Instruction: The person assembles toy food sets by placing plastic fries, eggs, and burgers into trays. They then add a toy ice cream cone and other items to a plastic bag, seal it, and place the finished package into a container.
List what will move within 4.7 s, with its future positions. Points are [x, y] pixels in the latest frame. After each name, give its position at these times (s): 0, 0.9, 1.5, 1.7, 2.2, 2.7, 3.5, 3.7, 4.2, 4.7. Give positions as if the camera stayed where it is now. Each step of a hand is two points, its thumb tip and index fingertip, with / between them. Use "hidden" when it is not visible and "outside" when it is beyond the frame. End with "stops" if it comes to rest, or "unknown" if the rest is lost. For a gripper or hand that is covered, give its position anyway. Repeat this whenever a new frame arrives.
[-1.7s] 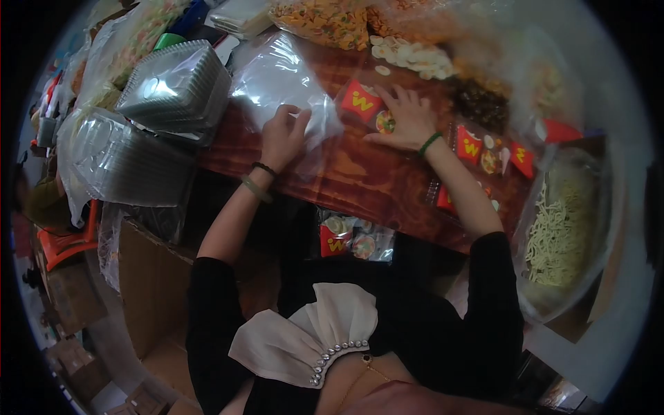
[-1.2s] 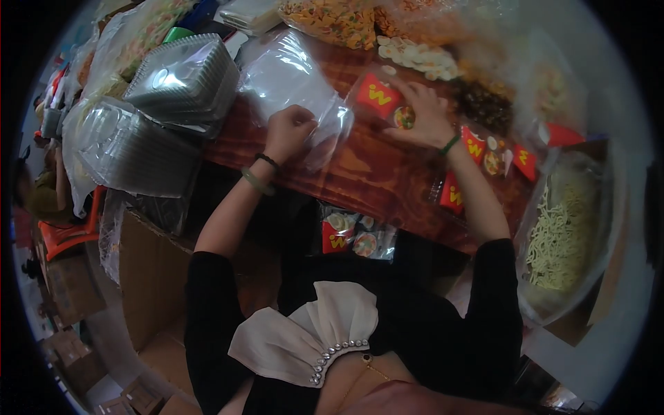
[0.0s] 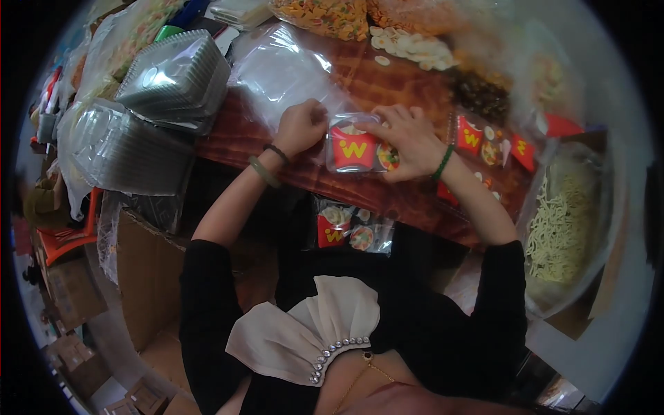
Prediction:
clear tray of toy food with red fries carton: [373, 148] [349, 122] [354, 111] [343, 100] [334, 96] [338, 97] [373, 246] [357, 222] [367, 219] [363, 218]
clear plastic bag: [293, 88] [302, 94] [326, 95] [336, 95] [333, 96] [338, 97] [376, 232] [358, 214] [367, 211] [364, 211]
left hand: [326, 118]/[321, 107] [349, 142]/[349, 138] [370, 139]/[382, 127] [377, 139]/[383, 127] [360, 128]/[368, 119] [360, 105]/[365, 103] [373, 140]/[393, 145] [347, 167]/[355, 159] [338, 151]/[344, 147] [339, 152]/[347, 148]
right hand: [389, 172]/[360, 124] [358, 151]/[361, 100] [388, 161]/[387, 131] [378, 144]/[386, 119] [380, 143]/[375, 133] [384, 135]/[381, 128] [421, 175]/[418, 157] [390, 157]/[388, 162] [348, 149]/[347, 139] [346, 150]/[343, 143]

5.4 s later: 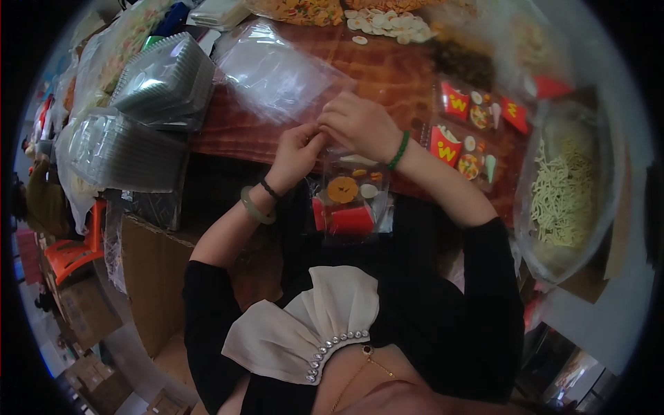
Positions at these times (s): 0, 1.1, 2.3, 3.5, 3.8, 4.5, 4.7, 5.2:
clear tray of toy food with red fries carton: [355, 195] [349, 195] [342, 218] [372, 211] stops
clear plastic bag: [355, 189] [349, 195] [342, 218] [372, 211] stops
stack of clear plastic tray lids: [164, 79] [164, 79] [164, 79] [152, 83] [143, 89] [150, 92] [162, 89] [158, 84]
left hand: [327, 135]/[334, 130] [284, 169]/[289, 147] [301, 201]/[278, 168] [202, 121]/[180, 101] [179, 103]/[153, 87] [175, 73]/[177, 50] [160, 84]/[160, 59] [192, 63]/[192, 40]
right hand: [328, 126]/[328, 119] [383, 155]/[384, 158] [366, 194]/[366, 174] [152, 83]/[165, 72] [157, 80]/[160, 74] [215, 5]/[219, 6] outside outside

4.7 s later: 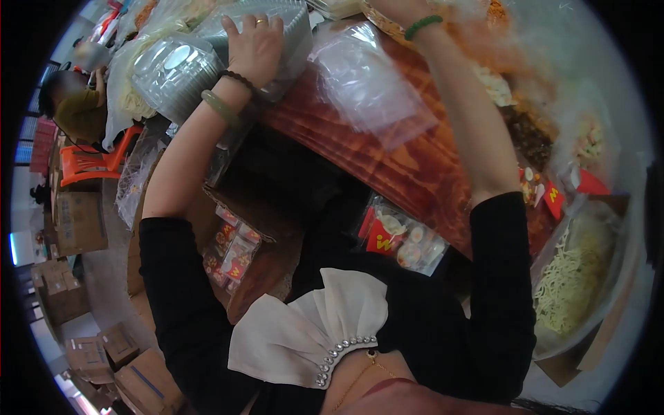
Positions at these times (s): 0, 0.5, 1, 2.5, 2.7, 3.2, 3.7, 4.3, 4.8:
clear tray of toy food with red fries carton: [501, 223] [501, 223] [501, 223] [472, 204] [463, 189] [459, 184] [458, 183] [461, 185] [448, 170]
stack of clear plastic tray lids: [259, 47] [254, 40] [245, 43] [251, 48] stops
left hand: [264, 42]/[274, 18] [299, 37]/[307, 15] [294, 45]/[300, 22] [407, 131]/[403, 123] [405, 127]/[401, 124] [404, 123]/[401, 122] [410, 126]/[408, 118] [408, 122]/[396, 130] [410, 130]/[409, 120]
right hand: outside [408, 4]/[405, 7] [417, 4]/[414, 7] [461, 230]/[483, 183] [450, 216]/[471, 169] [445, 210]/[463, 162] [440, 207]/[460, 158] [448, 207]/[463, 162] [439, 192]/[442, 144]

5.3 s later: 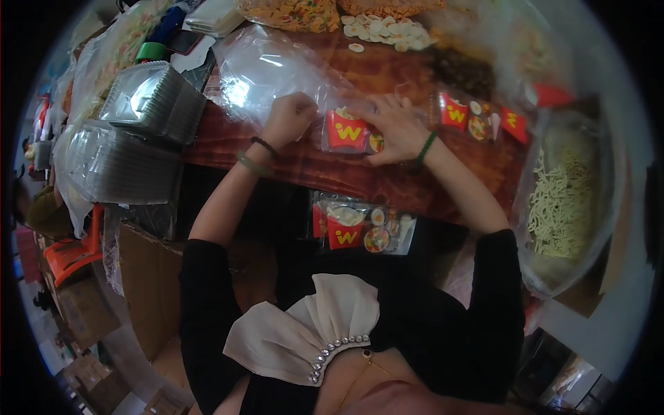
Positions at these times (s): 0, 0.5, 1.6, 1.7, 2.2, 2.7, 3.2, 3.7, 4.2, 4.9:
clear tray of toy food with red fries carton: [367, 132] [362, 131] [366, 126] [366, 126] [363, 136] [357, 266] [355, 227] [355, 222] [367, 215] [365, 225]
clear plastic bag: [280, 83] [283, 83] [328, 104] [338, 110] [361, 134] [357, 253] [355, 212] [355, 207] [364, 198] [365, 223]
left hand: [313, 110]/[310, 107] [318, 111]/[313, 99] [348, 123]/[351, 114] [349, 124]/[356, 110] [411, 167]/[435, 155] [363, 178]/[385, 175] [335, 165]/[341, 159] [337, 158]/[344, 154] [338, 178]/[338, 167] [348, 213]/[353, 185]
right hand: [372, 157]/[351, 110] [369, 156]/[344, 111] [390, 161]/[384, 105] [407, 176]/[391, 133] [408, 135]/[418, 107] [397, 256]/[407, 239] [365, 184]/[369, 176] [343, 151]/[342, 144] [414, 137]/[410, 131] [415, 184]/[412, 179]

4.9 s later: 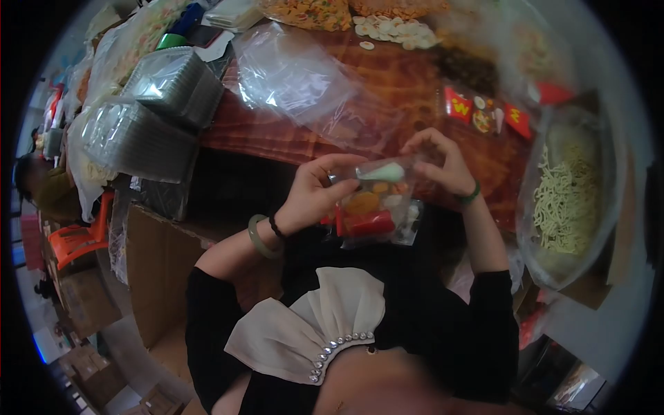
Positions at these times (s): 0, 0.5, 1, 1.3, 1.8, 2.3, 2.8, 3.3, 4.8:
clear tray of toy food with red fries carton: [373, 199] [371, 165] [373, 203] [372, 190] hidden hidden hidden hidden [394, 234]
clear plastic bag: [373, 197] [371, 165] [373, 203] [372, 190] hidden hidden hidden hidden [394, 234]
left hand: [358, 186]/[362, 161] [380, 270]/[406, 252] [346, 208]/[362, 183] [334, 199]/[352, 177] [325, 172]/[341, 157] [312, 165]/[332, 149] [301, 151]/[323, 140] [285, 118]/[313, 128] [368, 219]/[387, 208]
right hand: [421, 160]/[418, 157] [411, 187]/[396, 172] [334, 103]/[325, 80] [253, 36]/[253, 30] [208, 47]/[209, 43] [169, 66]/[166, 64] [156, 87]/[155, 91] [150, 88]/[151, 88] [524, 112]/[532, 103]

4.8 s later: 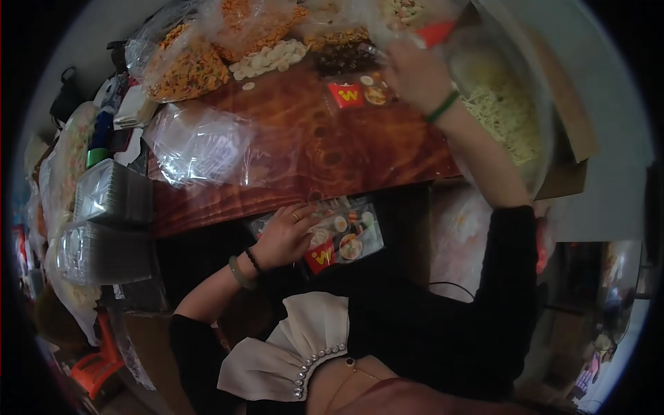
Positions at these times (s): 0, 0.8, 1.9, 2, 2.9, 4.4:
clear tray of toy food with red fries carton: [337, 237] [349, 211] [332, 262] [329, 256] [328, 240] [328, 240]
clear tray of toy food with red fries carton: [359, 92] [359, 92] [359, 92] [359, 92] [358, 106] [319, 158]
clear plastic bag: [337, 237] [349, 211] [332, 262] [329, 256] [328, 240] [328, 240]
clear plastic bag: [205, 145] [205, 145] [205, 145] [205, 145] [212, 149] [220, 143]
left hand: [308, 234]/[319, 218] [302, 211]/[302, 191] [302, 260]/[298, 227] [300, 250]/[287, 229] [273, 167]/[261, 147] [268, 151]/[264, 143]
right hand: [391, 64]/[395, 52] [409, 207]/[424, 199] [361, 245]/[376, 214] [363, 249]/[374, 219] [363, 132]/[350, 84] [335, 174]/[301, 144]

